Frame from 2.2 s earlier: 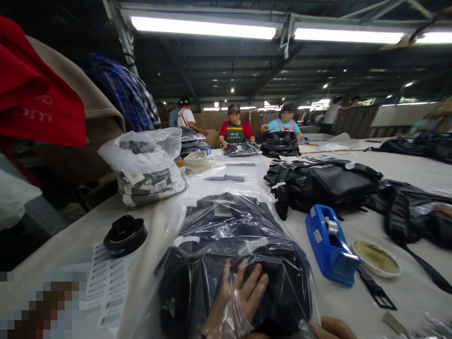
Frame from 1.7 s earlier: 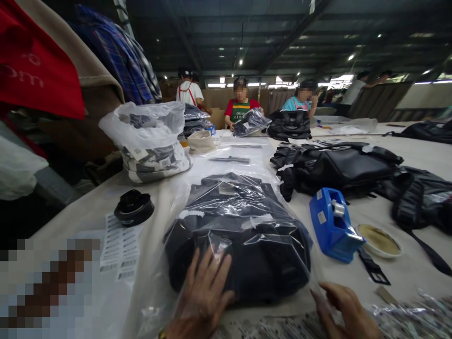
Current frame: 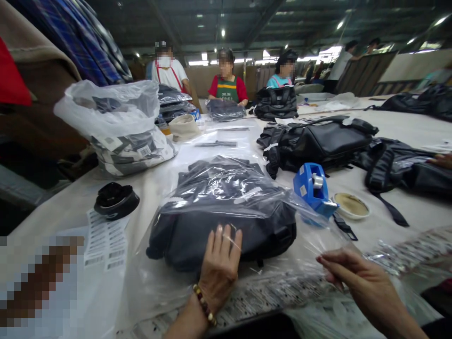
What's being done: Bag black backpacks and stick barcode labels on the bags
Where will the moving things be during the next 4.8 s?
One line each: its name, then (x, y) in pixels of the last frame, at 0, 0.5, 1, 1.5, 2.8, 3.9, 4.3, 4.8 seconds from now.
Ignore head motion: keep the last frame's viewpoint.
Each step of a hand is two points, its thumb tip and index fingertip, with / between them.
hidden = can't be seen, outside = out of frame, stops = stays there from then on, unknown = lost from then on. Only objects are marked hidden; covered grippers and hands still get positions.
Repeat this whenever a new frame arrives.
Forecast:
left hand: (226, 250)/(238, 232) (195, 289)/(207, 274) (144, 277)/(152, 263) (120, 297)/(138, 289) (237, 270)/(248, 245) (238, 269)/(250, 247) (235, 262)/(254, 257) (235, 262)/(254, 258)

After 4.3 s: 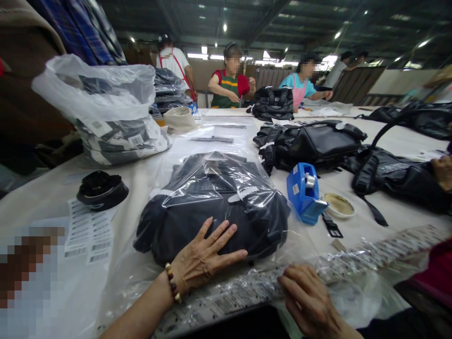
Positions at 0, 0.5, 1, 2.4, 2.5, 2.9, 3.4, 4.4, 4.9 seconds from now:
left hand: (228, 257)/(247, 253) (228, 257)/(247, 253) (226, 257)/(247, 252) (247, 253)/(246, 264) (246, 252)/(245, 264) (246, 250)/(245, 263) (249, 255)/(268, 249) (248, 253)/(267, 247) (251, 254)/(269, 248)
right hand: (293, 287)/(280, 280) (280, 283)/(266, 277) (277, 265)/(265, 267) (274, 253)/(275, 262) (282, 254)/(278, 259) (289, 246)/(288, 253) (290, 239)/(293, 247) (328, 196)/(327, 206) (323, 217)/(319, 224)

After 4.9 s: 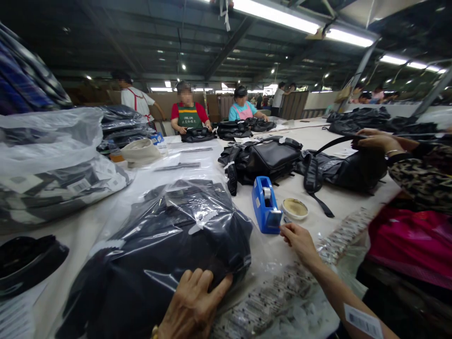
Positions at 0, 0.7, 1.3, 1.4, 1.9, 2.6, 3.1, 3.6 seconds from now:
black backpack in clear plastic bag: (166, 256) (165, 256) (164, 253) (167, 250) (167, 252) (165, 252) (178, 248) (176, 251)
left hand: (212, 293)/(231, 278) (213, 294)/(226, 283) (212, 292)/(217, 287) (212, 293)/(216, 289) (212, 292)/(213, 293) (213, 292)/(215, 290) (208, 298)/(207, 299) outside
right hand: (279, 227)/(280, 233) (271, 313)/(271, 330) (233, 275)/(233, 289) (232, 273)/(233, 286) (230, 270)/(231, 271) (232, 256)/(233, 252) (219, 303)/(214, 295) (214, 305)/(214, 294)

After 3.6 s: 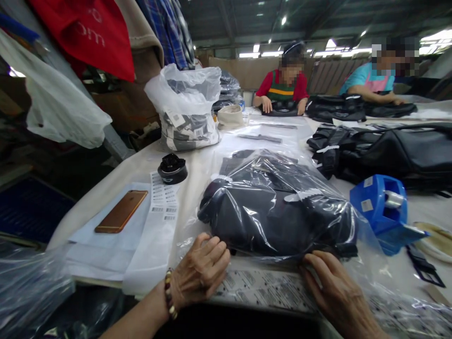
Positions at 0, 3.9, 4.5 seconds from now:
black backpack in clear plastic bag: (274, 205) (270, 212) (256, 208)
left hand: (226, 266)/(231, 255) (218, 233)/(209, 241) (209, 234)/(210, 235)

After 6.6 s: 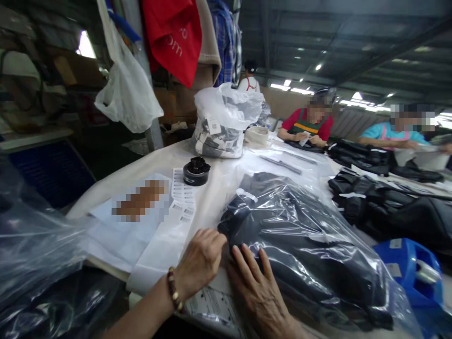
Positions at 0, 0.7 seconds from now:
black backpack in clear plastic bag: (304, 243) (286, 233)
left hand: (218, 245)/(224, 248) (246, 206)/(236, 201)
right hand: (237, 285)/(229, 266) (331, 260)/(342, 244)

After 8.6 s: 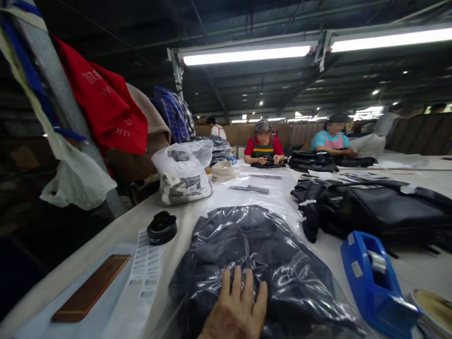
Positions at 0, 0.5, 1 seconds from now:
black backpack in clear plastic bag: (251, 275) (244, 270) (239, 253)

